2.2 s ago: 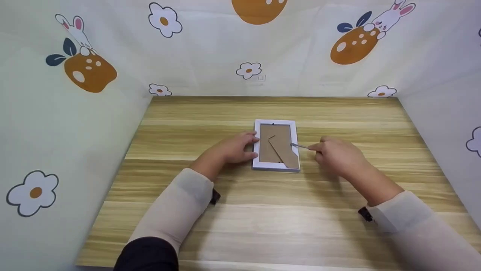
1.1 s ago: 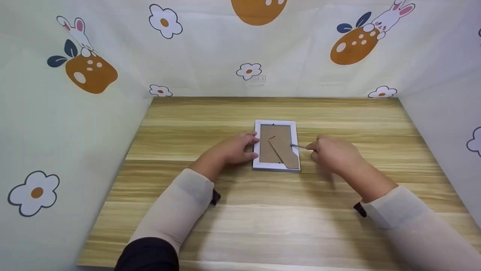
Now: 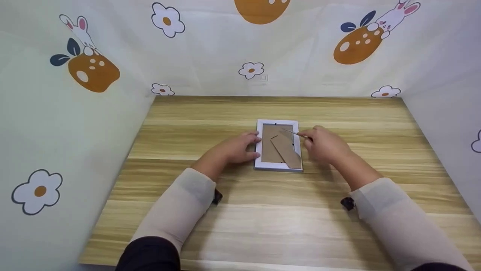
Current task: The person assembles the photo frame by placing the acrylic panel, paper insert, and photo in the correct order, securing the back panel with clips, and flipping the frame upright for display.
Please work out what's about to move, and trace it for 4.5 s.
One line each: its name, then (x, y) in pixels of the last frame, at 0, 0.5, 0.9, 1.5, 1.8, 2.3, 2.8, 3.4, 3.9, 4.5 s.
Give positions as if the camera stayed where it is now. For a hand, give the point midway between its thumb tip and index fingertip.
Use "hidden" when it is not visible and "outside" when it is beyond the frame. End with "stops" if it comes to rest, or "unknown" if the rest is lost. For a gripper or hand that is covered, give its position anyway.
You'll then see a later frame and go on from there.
screwdriver with black and yellow handle: (305, 137) (299, 132) (298, 131) (298, 131) (298, 132) (298, 134) (297, 135) (297, 136) (303, 145) (307, 153)
right hand: (299, 139) (294, 133) (292, 132) (290, 133) (290, 133) (290, 135) (290, 137) (291, 138) (293, 145) (299, 153)

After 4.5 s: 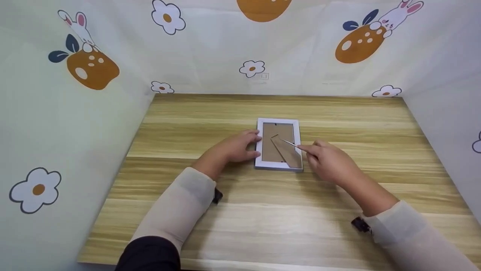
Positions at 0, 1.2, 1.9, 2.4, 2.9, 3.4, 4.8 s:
screwdriver with black and yellow handle: (308, 152) (292, 153) (285, 150) (285, 150) (285, 151) (286, 151) (311, 170)
right hand: (300, 152) (284, 153) (278, 153) (280, 153) (279, 154) (279, 154) (304, 172)

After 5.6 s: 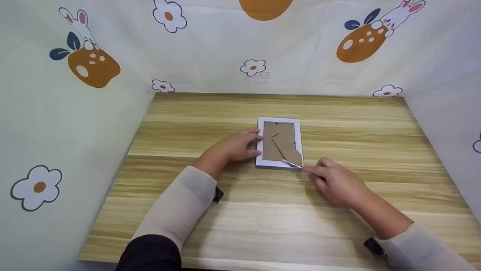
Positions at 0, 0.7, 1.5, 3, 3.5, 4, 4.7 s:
screwdriver with black and yellow handle: (310, 172) (310, 170) (313, 166) (356, 133) (356, 132) stops
right hand: (304, 175) (303, 174) (305, 168) (352, 134) (355, 134) (357, 131) (337, 130)

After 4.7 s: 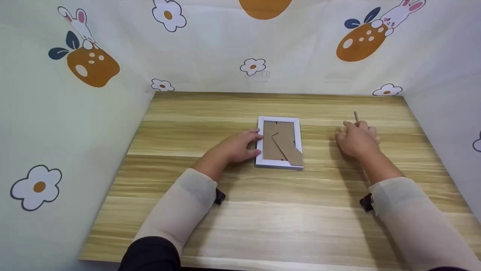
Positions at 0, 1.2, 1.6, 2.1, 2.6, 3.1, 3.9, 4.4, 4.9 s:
gray and white photo frame: (279, 142) (279, 142) (279, 142) (279, 140) (279, 134) (280, 131) (284, 129) stops
left hand: (259, 146) (259, 146) (259, 145) (259, 143) (260, 132) (266, 126) (283, 122) stops
right hand: (337, 129) (293, 143) (291, 148) (292, 147) (290, 144) (287, 144) (284, 143) (291, 133) (293, 119)

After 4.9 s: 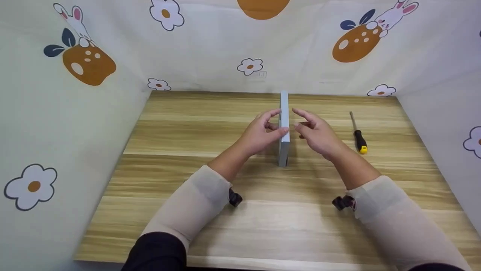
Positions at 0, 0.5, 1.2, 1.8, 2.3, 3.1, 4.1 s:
gray and white photo frame: (284, 129) (285, 129) (287, 129) (293, 131) (292, 132) (285, 134) (278, 137)
left hand: (283, 121) (281, 121) (281, 122) (278, 126) (273, 127) (261, 126) (255, 123)
right hand: (290, 119) (283, 116) (288, 117) (300, 119) (302, 120) (301, 124) (297, 130)

